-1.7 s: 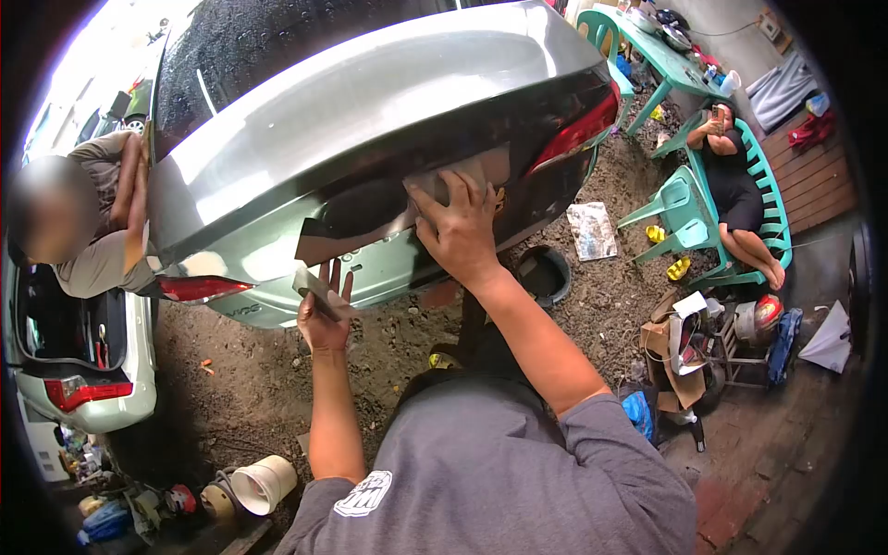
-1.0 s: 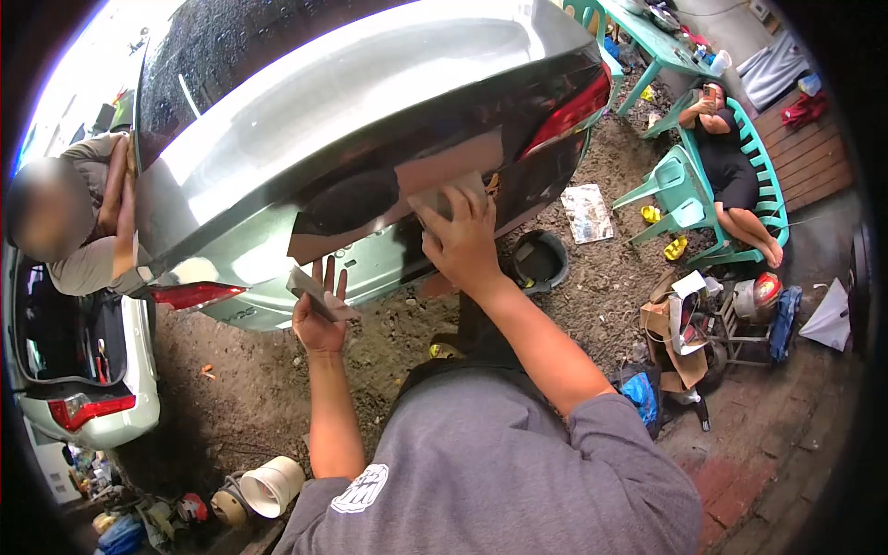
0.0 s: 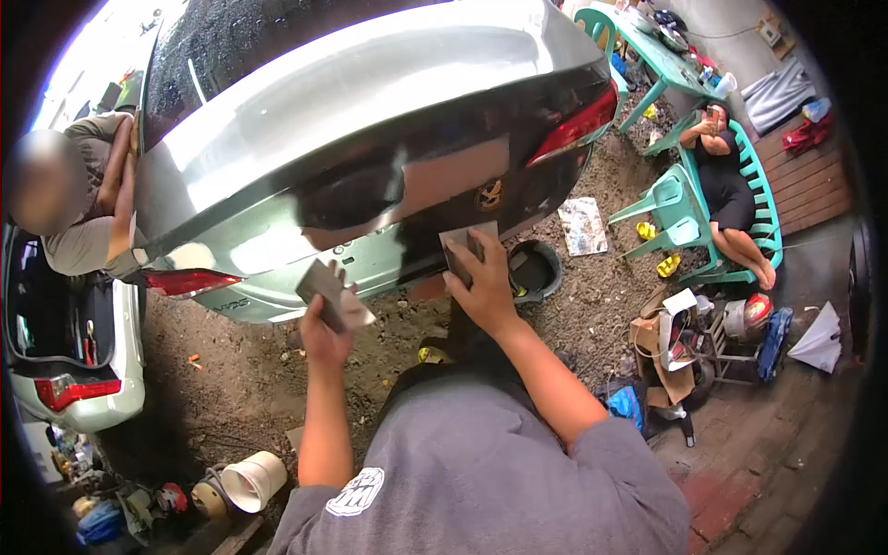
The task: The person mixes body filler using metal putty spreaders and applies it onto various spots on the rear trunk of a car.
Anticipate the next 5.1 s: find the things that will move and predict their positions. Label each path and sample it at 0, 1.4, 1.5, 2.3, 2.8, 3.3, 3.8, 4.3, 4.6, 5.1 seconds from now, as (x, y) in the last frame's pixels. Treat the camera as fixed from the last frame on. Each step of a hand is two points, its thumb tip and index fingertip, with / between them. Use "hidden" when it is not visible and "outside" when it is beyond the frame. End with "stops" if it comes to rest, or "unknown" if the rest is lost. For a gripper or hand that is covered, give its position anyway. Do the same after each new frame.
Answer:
metal putty spreader: (334, 296) (305, 294) (302, 292) (299, 294) (301, 297) (312, 304) (424, 276) (417, 274) (356, 291) (314, 289)
metal putty spreader: (470, 248) (458, 175) (456, 173) (450, 168) (446, 184) (460, 240) (484, 288) (470, 298) (499, 195) (478, 159)
left hand: (318, 295)/(322, 264) (283, 294)/(292, 268) (279, 291)/(288, 265) (278, 289)/(286, 263) (278, 290)/(286, 264) (287, 300)/(296, 274) (401, 266)/(410, 254) (400, 288)/(400, 264) (327, 296)/(339, 264) (288, 285)/(296, 259)
right hand: (452, 276)/(452, 242) (439, 216)/(435, 186) (437, 213)/(433, 182) (432, 207)/(420, 179) (428, 217)/(417, 191) (443, 271)/(439, 242) (491, 339)/(475, 303) (469, 356)/(453, 325) (480, 234)/(479, 200) (455, 193)/(452, 165)

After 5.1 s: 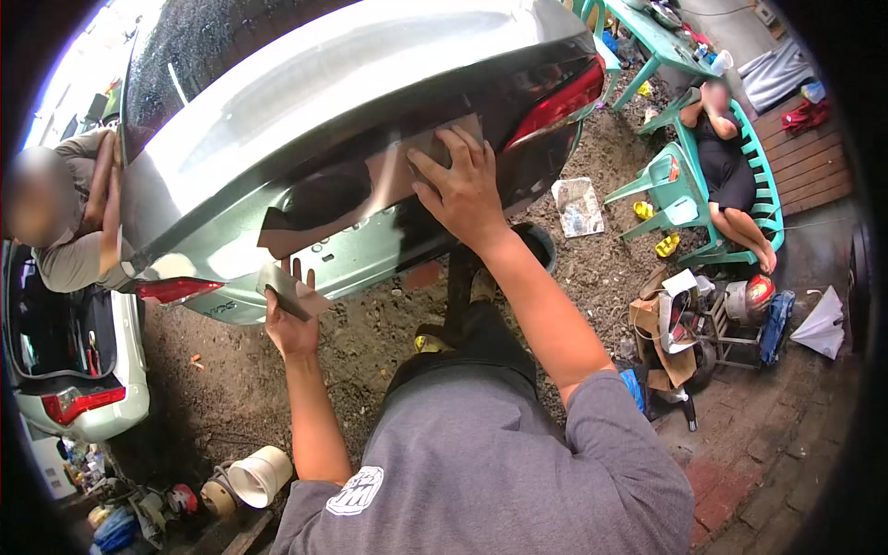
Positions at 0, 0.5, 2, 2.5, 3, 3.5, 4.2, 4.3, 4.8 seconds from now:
metal putty spreader: (290, 291) (290, 291) (421, 277) (415, 266) (326, 299) (295, 288) (354, 313) (418, 305) (654, 221)
metal putty spreader: (444, 147) (455, 188) (478, 292) (471, 267) (503, 155) (487, 125) (567, 233) (604, 229) (682, 213)
left hand: (264, 290)/(272, 262) (264, 288)/(273, 260) (395, 264)/(405, 249) (391, 286)/(394, 257) (291, 298)/(301, 267) (269, 284)/(275, 258) (325, 311)/(336, 285) (384, 309)/(398, 290) (645, 216)/(640, 203)
right hand: (423, 186)/(416, 156) (440, 228)/(430, 196) (481, 348)/(464, 304) (464, 344)/(449, 305) (487, 196)/(487, 161) (472, 165)/(467, 133) (592, 259)/(568, 215) (649, 226)/(604, 203) (687, 235)/(687, 223)

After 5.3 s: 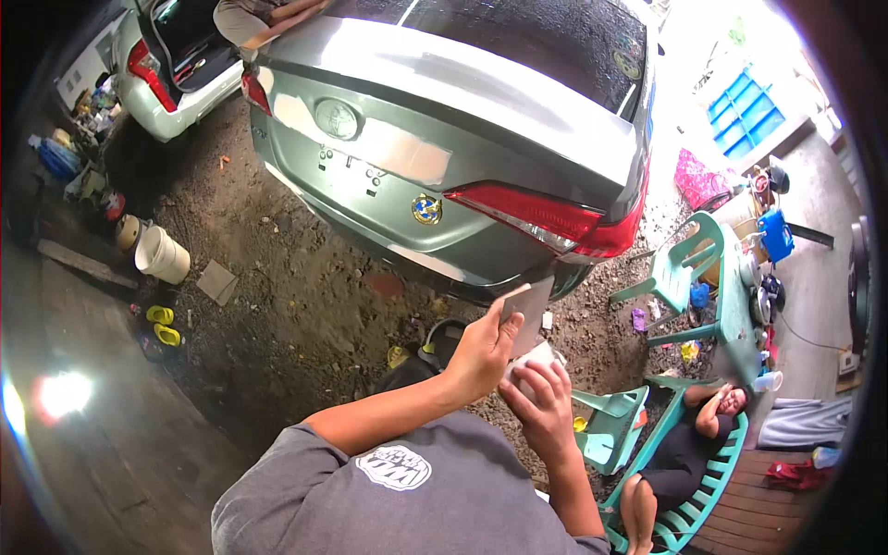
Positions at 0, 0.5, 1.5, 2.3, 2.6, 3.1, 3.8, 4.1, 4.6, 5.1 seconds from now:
metal putty spreader: (524, 314) (501, 294) (335, 198) (470, 228) (476, 227) (469, 229) stops
metal putty spreader: (534, 365) (564, 329) (508, 256) (403, 138) (397, 167) (398, 177) (400, 177) (401, 177) (389, 149) (393, 178)
left hand: (520, 313)/(521, 298) (485, 274)/(498, 268) (315, 196)/(326, 192) (455, 229)/(452, 212) (461, 232)/(462, 210) (458, 233)/(470, 217) unknown
right hand: (513, 402)/(504, 386) (557, 356)/(551, 332) (528, 249)/(506, 245) (442, 148)/(411, 157) (437, 173)/(415, 187) (422, 182)/(417, 192) (425, 180)/(419, 190) (424, 181)/(422, 189) (414, 157)/(411, 165) (414, 179)/(413, 187)

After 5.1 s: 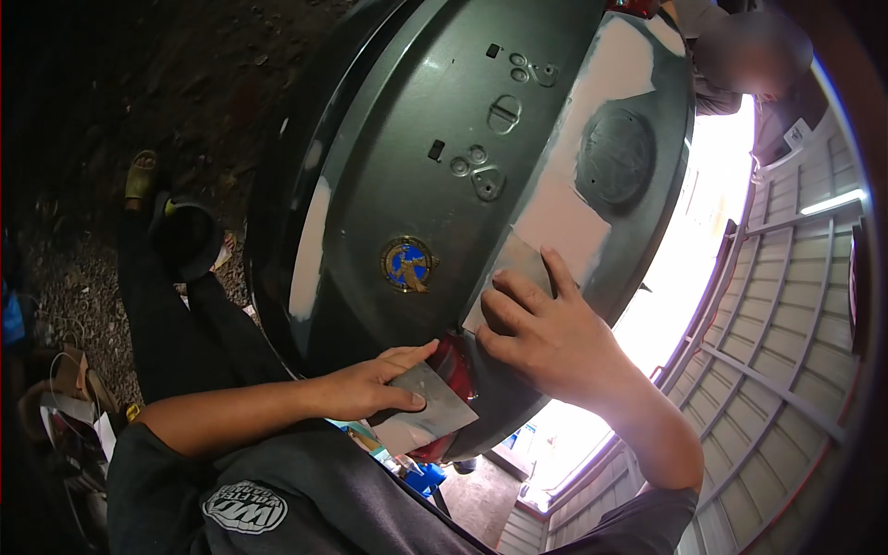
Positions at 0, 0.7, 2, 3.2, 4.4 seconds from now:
metal putty spreader: (509, 277) (550, 269) (543, 236) (564, 191) (627, 250)
left hand: (420, 407)/(435, 362) (420, 404)/(429, 349) (417, 399)/(431, 391) (415, 392)/(431, 379) (423, 384)/(437, 384)
right hand: (514, 343)/(495, 329) (549, 341)/(529, 326) (537, 309)/(530, 285) (577, 256)/(573, 233) (599, 291)/(613, 243)

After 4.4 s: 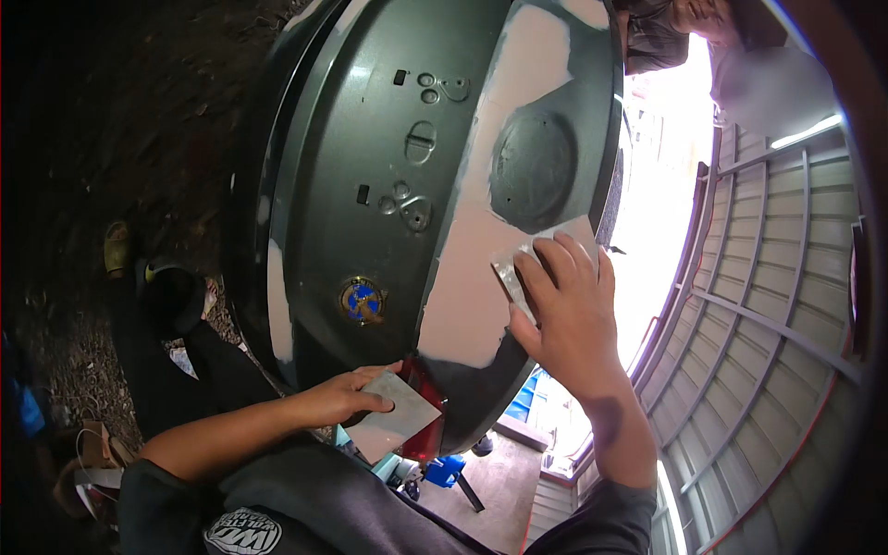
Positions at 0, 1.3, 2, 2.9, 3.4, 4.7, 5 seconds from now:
metal putty spreader: (390, 416) (351, 425) (368, 501) (359, 11) outside outside outside
metal putty spreader: (544, 266) (542, 483) (363, 528) (388, 377) (418, 348) (432, 112) (382, 252)
left hand: (389, 406)/(404, 401) (352, 413)/(358, 393) (382, 496)/(378, 475) outside/(406, 13) outside outside outside
right hand: (522, 308)/(528, 265) (534, 537)/(546, 479) (333, 534)/(368, 534) (377, 383)/(377, 379) (430, 332)/(419, 354) (423, 78)/(445, 128) (391, 338)/(404, 272)

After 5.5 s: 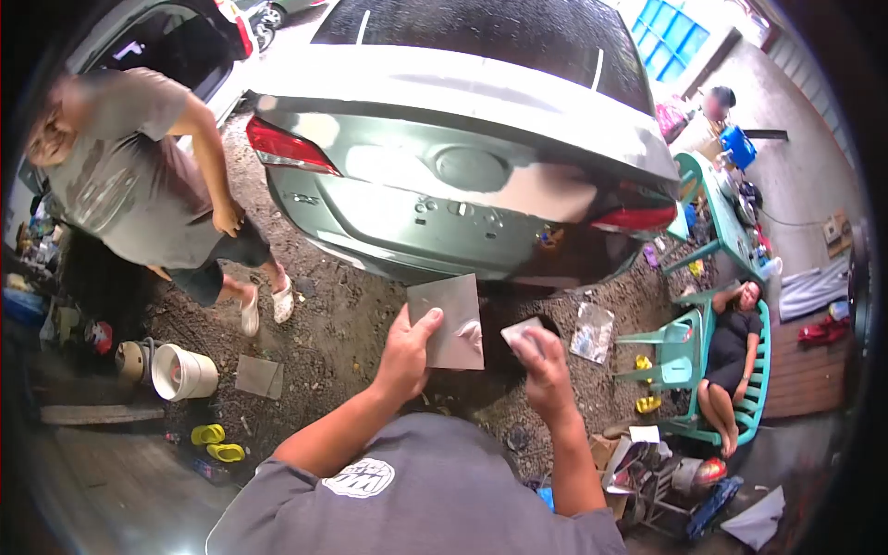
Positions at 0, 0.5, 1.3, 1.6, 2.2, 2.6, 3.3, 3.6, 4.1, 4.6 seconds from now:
metal putty spreader: (447, 322) (451, 343) (312, 232) (304, 177) (277, 171) (237, 168) (247, 169) stops
metal putty spreader: (524, 336) (481, 394) (472, 311) (401, 212) (349, 202) (362, 176) (358, 156) (348, 159) (357, 178) (367, 150)
left hand: (439, 309)/(446, 297) (446, 354)/(446, 336) (292, 232)/(309, 222) (291, 177)/(300, 171) (264, 164)/(271, 160) (228, 161)/(245, 154) (238, 159)/(254, 153) stops
right hand: (525, 364)/(515, 341) (489, 418)/(476, 408) (473, 326)/(474, 300) (457, 200)/(414, 191) (330, 230)/(335, 203) (335, 193)/(349, 169) (334, 175)/(338, 151) (326, 178)/(331, 153) (335, 194)/(339, 170) (345, 166)/(352, 142)

